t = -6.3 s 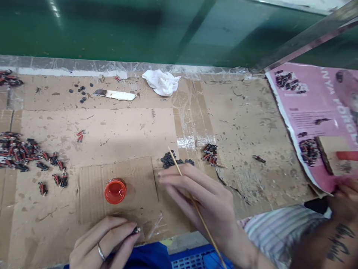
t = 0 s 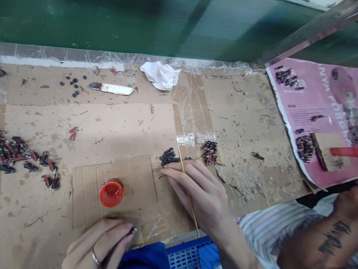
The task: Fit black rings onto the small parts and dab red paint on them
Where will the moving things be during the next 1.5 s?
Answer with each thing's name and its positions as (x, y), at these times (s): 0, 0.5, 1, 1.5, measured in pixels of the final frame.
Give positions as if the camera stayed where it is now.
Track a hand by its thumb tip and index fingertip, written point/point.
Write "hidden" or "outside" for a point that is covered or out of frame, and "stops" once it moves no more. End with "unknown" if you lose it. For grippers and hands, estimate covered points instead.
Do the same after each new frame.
thin wooden stick: (189, 192) (196, 193) (190, 194) (188, 220)
small black and red part: (132, 231) (133, 231) (138, 232) (144, 233)
small black ring: hidden (163, 173) (160, 175) (151, 225)
left hand: (130, 237)/(130, 225) (124, 246)/(129, 229) (132, 242)/(136, 230) (150, 232)/(147, 229)
right hand: (170, 179)/(162, 173) (175, 179)/(167, 173) (167, 181)/(160, 173) (152, 219)/(150, 213)

